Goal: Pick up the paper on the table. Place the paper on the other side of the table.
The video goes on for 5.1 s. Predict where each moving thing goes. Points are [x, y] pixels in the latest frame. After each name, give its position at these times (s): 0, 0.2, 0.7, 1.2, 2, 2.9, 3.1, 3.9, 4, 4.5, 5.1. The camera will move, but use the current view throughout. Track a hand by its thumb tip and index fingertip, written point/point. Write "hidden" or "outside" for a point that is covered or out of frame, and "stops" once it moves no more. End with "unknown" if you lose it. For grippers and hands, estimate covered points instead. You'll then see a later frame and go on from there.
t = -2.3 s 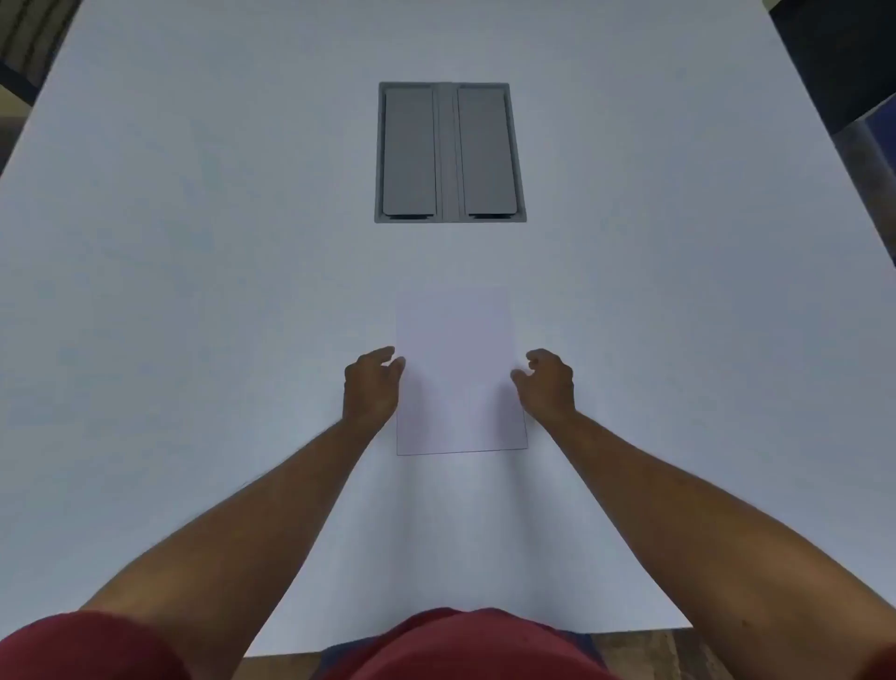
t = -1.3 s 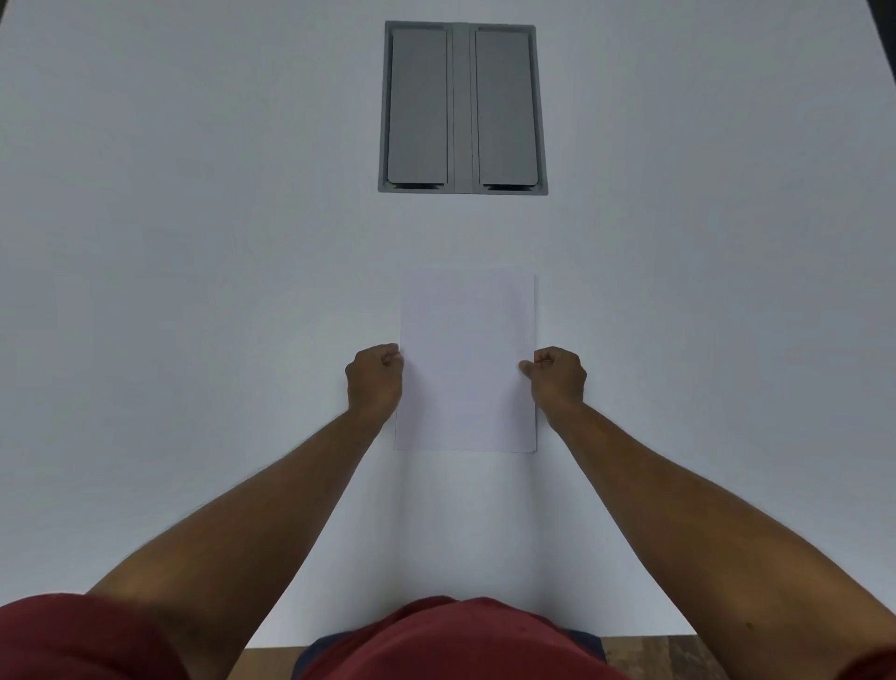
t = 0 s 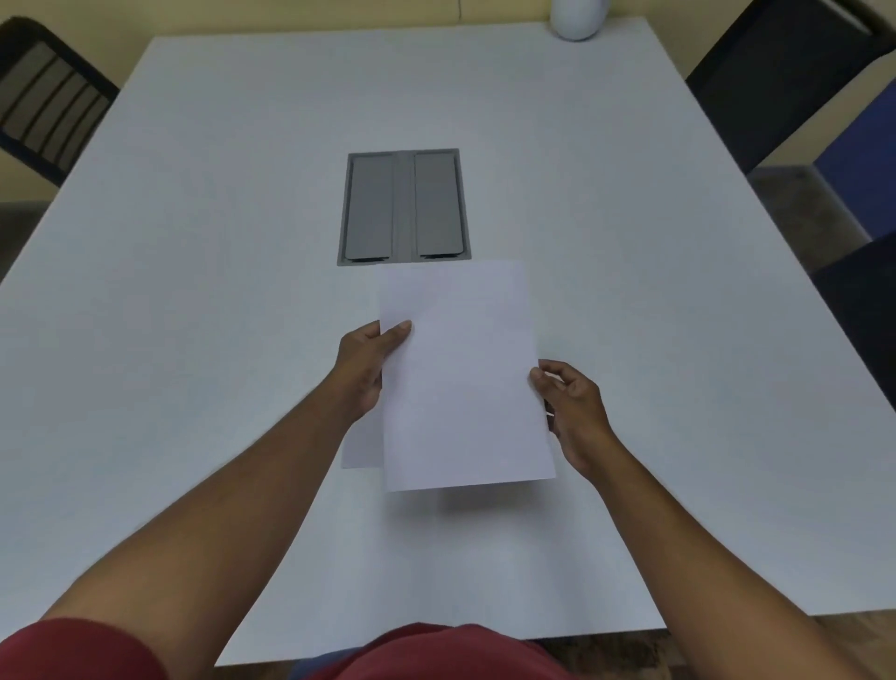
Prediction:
white paper sheet: [461, 370] [469, 364] [552, 383] [850, 498] outside outside outside outside outside outside outside
left hand: [412, 327]/[414, 326] [424, 315]/[426, 314] [511, 321]/[505, 327] [812, 400]/[803, 401] outside outside outside outside outside outside outside
right hand: [532, 371]/[529, 366] [531, 409]/[531, 399] [614, 458]/[615, 448] outside outside outside outside outside outside outside outside

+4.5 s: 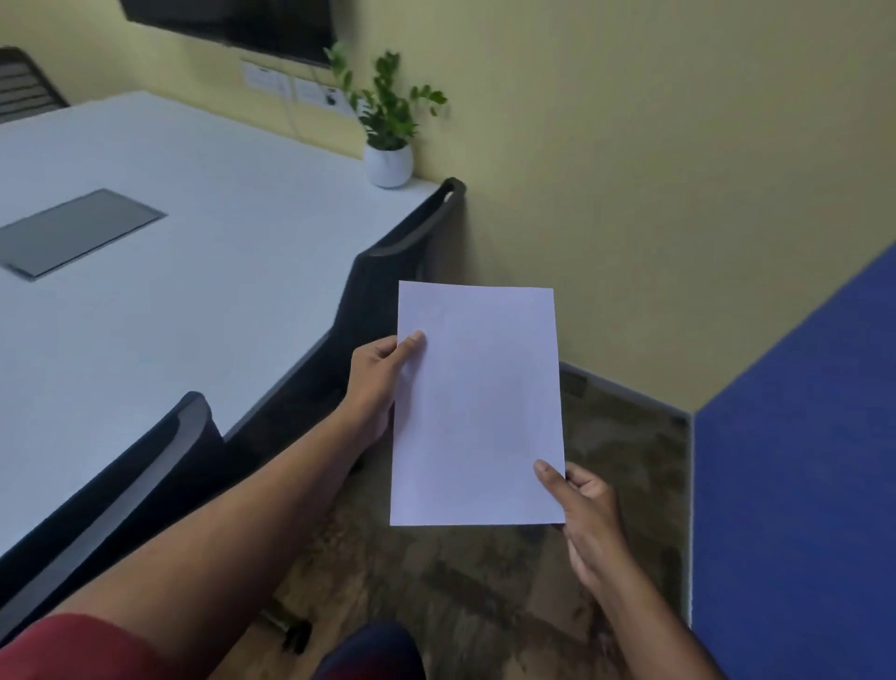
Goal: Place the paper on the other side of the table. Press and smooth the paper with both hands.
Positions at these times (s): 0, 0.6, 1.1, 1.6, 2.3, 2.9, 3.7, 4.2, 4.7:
white paper sheet: [477, 400] [426, 246] [376, 174] [350, 149] [313, 206] [324, 238] [322, 243] [314, 236] [316, 234]
left hand: [420, 335]/[428, 356] [375, 215]/[380, 238] [321, 163]/[328, 179] [293, 150]/[300, 174] [291, 226]/[290, 234] [311, 266]/[287, 265] [331, 271]/[306, 272] [322, 270]/[294, 267] [327, 265]/[293, 265]
right hand: [536, 468]/[531, 464] [479, 282]/[478, 285] [427, 206]/[425, 207] [396, 176]/[396, 178] [357, 217]/[360, 220] [362, 249]/[371, 243] [371, 252]/[348, 245] [360, 246]/[338, 242] [361, 245]/[339, 240]

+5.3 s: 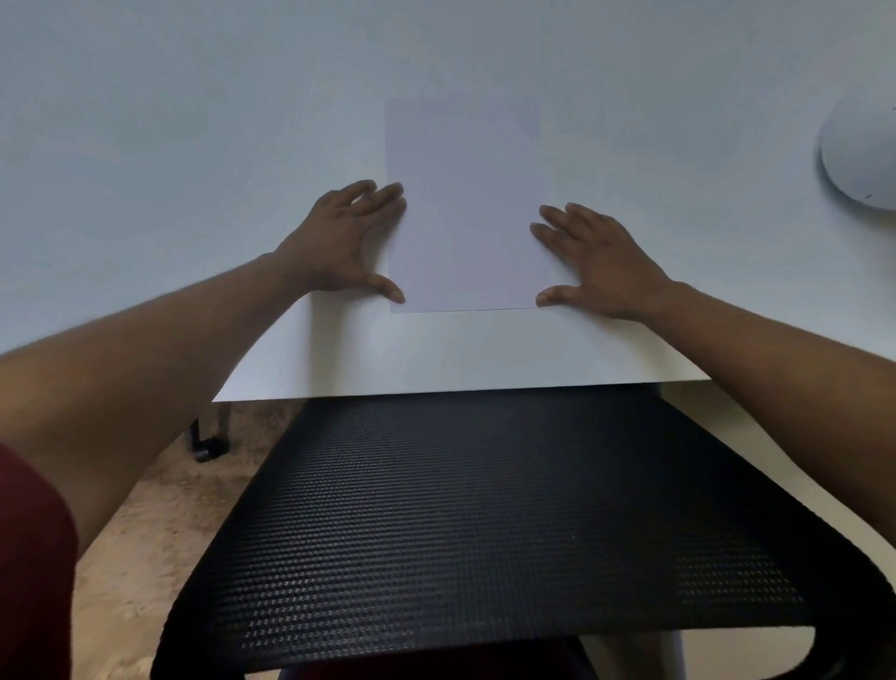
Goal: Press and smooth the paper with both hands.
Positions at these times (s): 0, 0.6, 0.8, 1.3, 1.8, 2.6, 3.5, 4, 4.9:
left hand: [412, 299]/[399, 203] [408, 299]/[399, 190] [409, 297]/[399, 191] [409, 296]/[400, 190] [408, 296]/[399, 188] [190, 114]/outside unknown
right hand: [534, 296]/[537, 223] [537, 292]/[538, 219] [538, 289]/[537, 217] [536, 290]/[538, 221] [535, 289]/[539, 218] [337, 73]/outside unknown

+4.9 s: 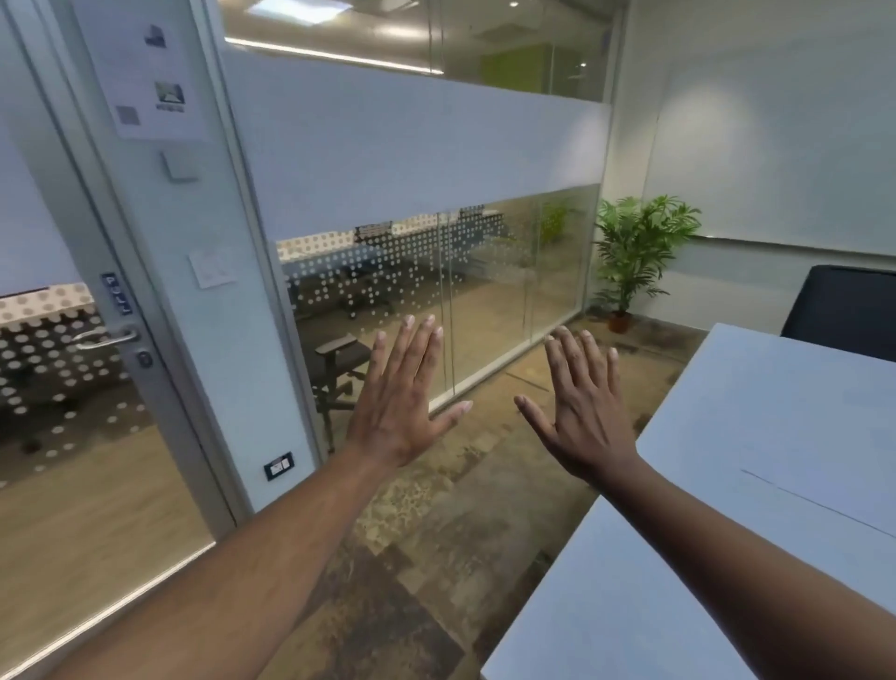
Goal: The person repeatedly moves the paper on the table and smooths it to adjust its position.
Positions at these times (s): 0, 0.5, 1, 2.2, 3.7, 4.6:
left hand: [466, 401]/[432, 327] [428, 363]/[421, 301] [481, 335]/[485, 286] [651, 300]/[676, 275] [804, 425]/[853, 428] [784, 442]/[843, 470]
right hand: [519, 393]/[552, 339] [476, 368]/[522, 334] [526, 341]/[569, 320] [670, 306]/[713, 303] [812, 435]/[854, 457] [843, 495]/outside

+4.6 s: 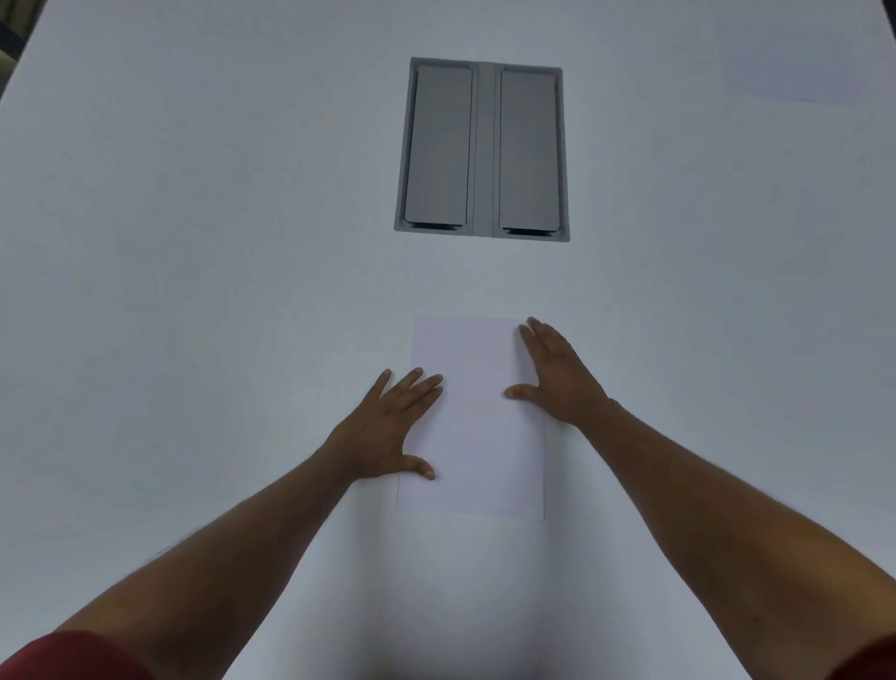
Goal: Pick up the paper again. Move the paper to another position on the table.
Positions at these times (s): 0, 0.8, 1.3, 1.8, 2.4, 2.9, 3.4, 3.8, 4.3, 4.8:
white paper sheet: [473, 414] [474, 413] [476, 412] [477, 411] [491, 418] [499, 435] [494, 424] [475, 422] [584, 485] [835, 679]
left hand: [439, 470]/[435, 383] [434, 476]/[428, 388] [434, 476]/[428, 388] [434, 474]/[425, 385] [439, 466]/[422, 373] [442, 439]/[409, 365] [446, 381]/[443, 360] [420, 353]/[428, 360] [536, 390]/[531, 398] [793, 563]/[773, 549]
right hand: [505, 387]/[529, 325] [509, 378]/[525, 322] [524, 343]/[548, 325] [529, 342]/[546, 334] [535, 338]/[550, 333] [529, 369]/[531, 356] [538, 357]/[529, 346] [511, 502]/[512, 459] [628, 577]/[627, 554] outside

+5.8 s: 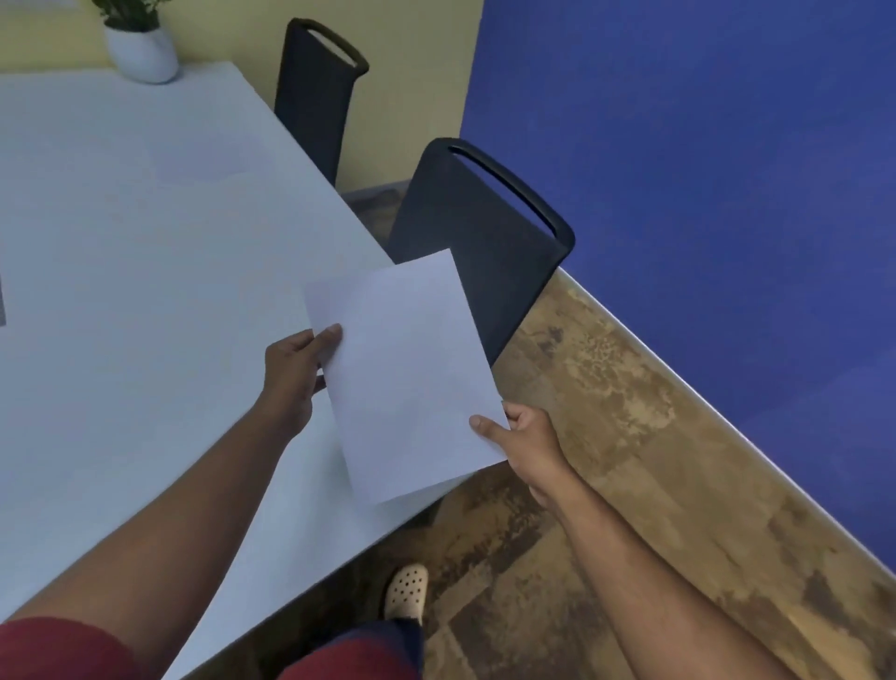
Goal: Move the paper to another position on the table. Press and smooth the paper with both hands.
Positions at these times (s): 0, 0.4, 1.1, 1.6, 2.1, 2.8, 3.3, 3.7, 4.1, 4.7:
white paper sheet: [406, 373] [419, 267] [451, 238] [415, 214] [373, 225] [350, 236] [336, 302] [340, 327] stops
left hand: [339, 330]/[343, 335] [349, 236]/[350, 242] [373, 235]/[372, 241] [349, 227]/[348, 231] [327, 245]/[322, 252] [321, 263]/[324, 269] [326, 344]/[313, 350] [347, 371]/[323, 395] [368, 350]/[346, 373] [397, 332]/[353, 368]
right hand: [472, 418]/[474, 411] [487, 294]/[486, 291] [515, 223]/[513, 229] [468, 193]/[464, 197] [415, 200]/[409, 208] [384, 216]/[380, 223] [365, 269]/[358, 265] [366, 290]/[357, 279] [366, 295]/[347, 290] [360, 291]/[334, 308]

